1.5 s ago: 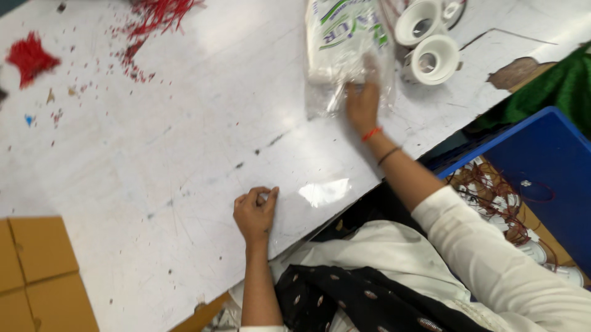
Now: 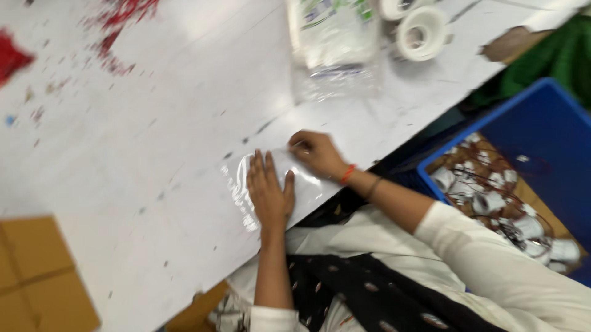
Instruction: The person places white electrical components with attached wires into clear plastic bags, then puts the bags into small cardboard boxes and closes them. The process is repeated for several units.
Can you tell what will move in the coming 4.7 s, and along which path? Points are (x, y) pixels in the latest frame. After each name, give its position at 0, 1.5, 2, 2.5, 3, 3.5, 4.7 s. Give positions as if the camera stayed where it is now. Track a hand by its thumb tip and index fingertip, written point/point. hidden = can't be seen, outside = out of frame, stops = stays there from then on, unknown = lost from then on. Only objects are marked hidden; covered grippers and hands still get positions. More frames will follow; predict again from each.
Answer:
clear plastic bag: (272, 184) (256, 182) (264, 185) (254, 180) (242, 180) (267, 173) (257, 180)
white downlight with wires: (422, 35) (422, 35) (422, 35) (422, 35) (422, 35) (422, 35) (349, 130)
left hand: (289, 169)/(266, 151) (293, 171)/(278, 155) (290, 170)/(289, 176) (261, 180)/(257, 167) (297, 181)/(293, 171) (290, 189)/(284, 172) (280, 173)/(276, 168)
right hand: (291, 152)/(292, 143) (294, 163)/(302, 168) (294, 177)/(306, 178) (299, 173)/(298, 161) (295, 180)/(282, 163) (283, 165)/(265, 158) (353, 145)/(352, 121)

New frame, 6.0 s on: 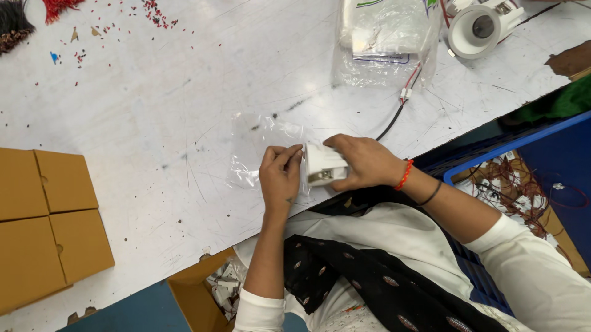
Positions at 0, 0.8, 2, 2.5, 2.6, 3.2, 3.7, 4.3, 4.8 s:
clear plastic bag: (265, 150) (252, 158) (252, 136) (244, 142) (244, 142) (244, 142) (242, 130) (256, 141) (291, 140)
white downlight with wires: (325, 163) (281, 157) (243, 138) (237, 143) (237, 144) (232, 130) (237, 126) (254, 140) (291, 139)
white downlight with wires: (477, 30) (477, 30) (477, 30) (477, 30) (477, 30) outside stops
left hand: (299, 151)/(300, 145) (313, 148)/(312, 141) (263, 154)/(267, 145) (328, 142)/(315, 120) (349, 145)/(337, 122) (335, 145)/(332, 140) (255, 127)/(220, 116) (276, 151)/(226, 125) (335, 144)/(276, 117)
right hand: (334, 183)/(330, 142) (314, 183)/(306, 166) (323, 123)/(323, 111) (403, 51)/(417, 28) (401, 45)/(412, 32) outside (418, 47)/(413, 30) (308, 95)/(312, 78) (255, 7)/(253, 8)

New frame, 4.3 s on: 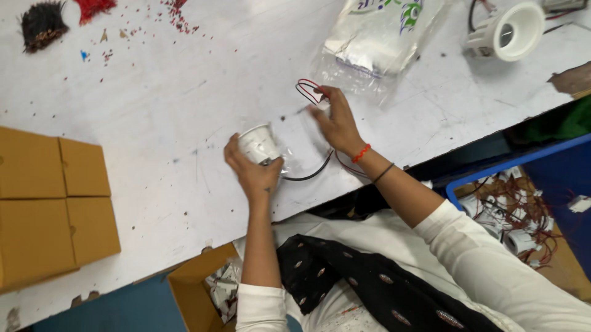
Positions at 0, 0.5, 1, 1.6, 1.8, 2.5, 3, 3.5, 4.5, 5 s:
clear plastic bag: (261, 148) (295, 149) (276, 149) (276, 152) (275, 153) (278, 151) (283, 149) (293, 129) (382, 78) outside
white downlight with wires: (260, 147) (295, 146) (275, 148) (278, 144) (277, 144) (280, 146) (286, 145) (299, 132) (378, 89) outside
left hand: (279, 158)/(233, 131) (336, 155)/(282, 126) (293, 141)/(262, 131) (283, 145)/(259, 127) (284, 151)/(263, 128) (289, 149)/(274, 132) (289, 146)/(266, 129) (318, 136)/(291, 111) (404, 119)/(372, 53) (366, 6)/outside
right hand: (313, 107)/(318, 91) (267, 25)/(265, 25) outside/(328, 14) (290, 138)/(300, 115) (293, 141)/(292, 116) (299, 134)/(300, 131) (298, 138)/(298, 121) (325, 142)/(316, 107) (398, 98)/(373, 80) outside

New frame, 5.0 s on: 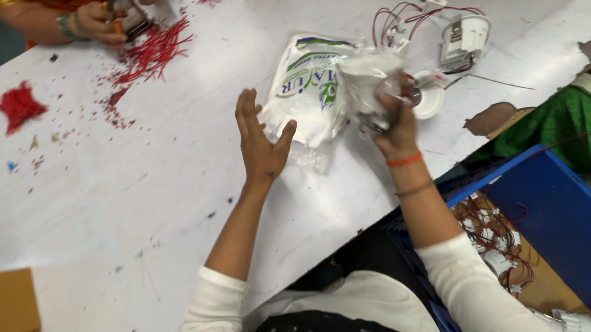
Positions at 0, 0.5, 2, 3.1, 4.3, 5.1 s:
clear plastic bag: (369, 85) (360, 76) (346, 103) (266, 222) (246, 225) (254, 224)
white downlight with wires: (371, 89) (362, 79) (349, 109) (264, 220) (246, 225) (254, 222)
small brown cardboard box: hidden outside (195, 189) (236, 235) (231, 225) (235, 233)
left hand: (296, 125)/(252, 91) (301, 3)/outside (170, 226)/(173, 216) (241, 257)/(223, 252) (238, 264)/(232, 260) (207, 223)/(201, 214)
right hand: (392, 99)/(389, 84) (378, 82)/(365, 69) (362, 118)/(349, 86) (254, 245)/(244, 215) (257, 262)/(245, 255) (254, 304)/(255, 272)

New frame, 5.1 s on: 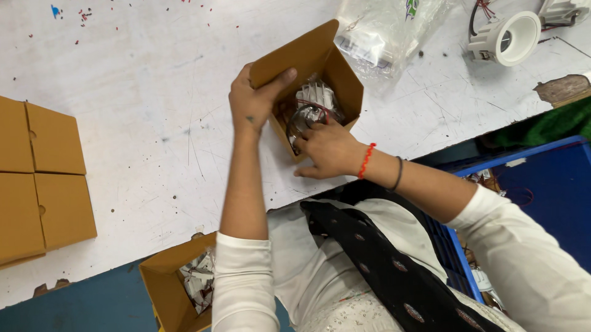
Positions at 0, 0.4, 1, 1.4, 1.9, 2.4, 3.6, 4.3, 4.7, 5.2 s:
clear plastic bag: (314, 103) (327, 103) (319, 102) (326, 99) (330, 107) hidden hidden hidden hidden hidden
white downlight with wires: (315, 101) (327, 102) (318, 99) (326, 100) (329, 105) hidden hidden hidden hidden hidden
small brown cardboard box: (312, 92) (315, 94) (314, 93) (314, 92) (317, 93) (317, 100) (320, 117) (289, 122) outside outside
left hand: (290, 70)/(274, 67) (311, 72)/(269, 64) (310, 72)/(278, 70) (306, 74)/(262, 68) (309, 85)/(266, 65) (292, 87)/(281, 74) (311, 165)/(301, 93) (301, 163)/(280, 102) outside outside
right hand: (301, 175)/(307, 148) (318, 172)/(314, 152) (323, 119)/(316, 110) (320, 156)/(326, 143) (397, 78)/(385, 75) (329, 97)/(340, 63) (346, 142)/(326, 112) (344, 119)/(343, 96) (344, 109)/(345, 106) (345, 115)/(348, 113)

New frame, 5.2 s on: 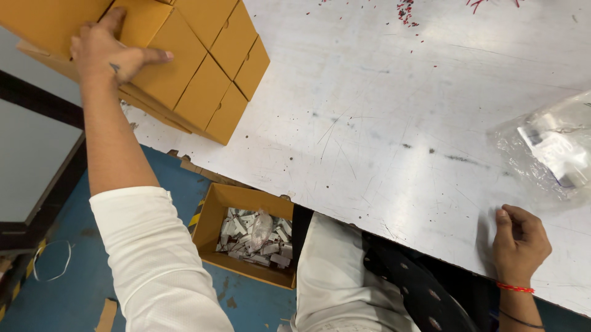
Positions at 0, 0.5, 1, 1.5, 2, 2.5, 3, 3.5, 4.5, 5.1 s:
clear plastic bag: hidden hidden hidden hidden (439, 169) (425, 189) (416, 192) (373, 156) stops
clear plastic bag: hidden hidden hidden hidden (472, 191) (455, 215) (453, 211) (461, 201) outside outside
left hand: (166, 64)/(119, 10) (193, 59)/(171, 28) (442, 214)/(444, 208) (439, 232)/(442, 225) (478, 231)/(482, 195) (472, 221)/(471, 191) (447, 210)/(441, 206) (403, 167)/(400, 165) stops
right hand: (503, 216)/(505, 216) (499, 211)/(501, 215) (520, 215)/(523, 209) (544, 155)/(552, 148) (488, 219)/(480, 208) (472, 231)/(468, 222) (472, 225)/(470, 236) (461, 223)/(485, 205) outside (570, 142)/outside

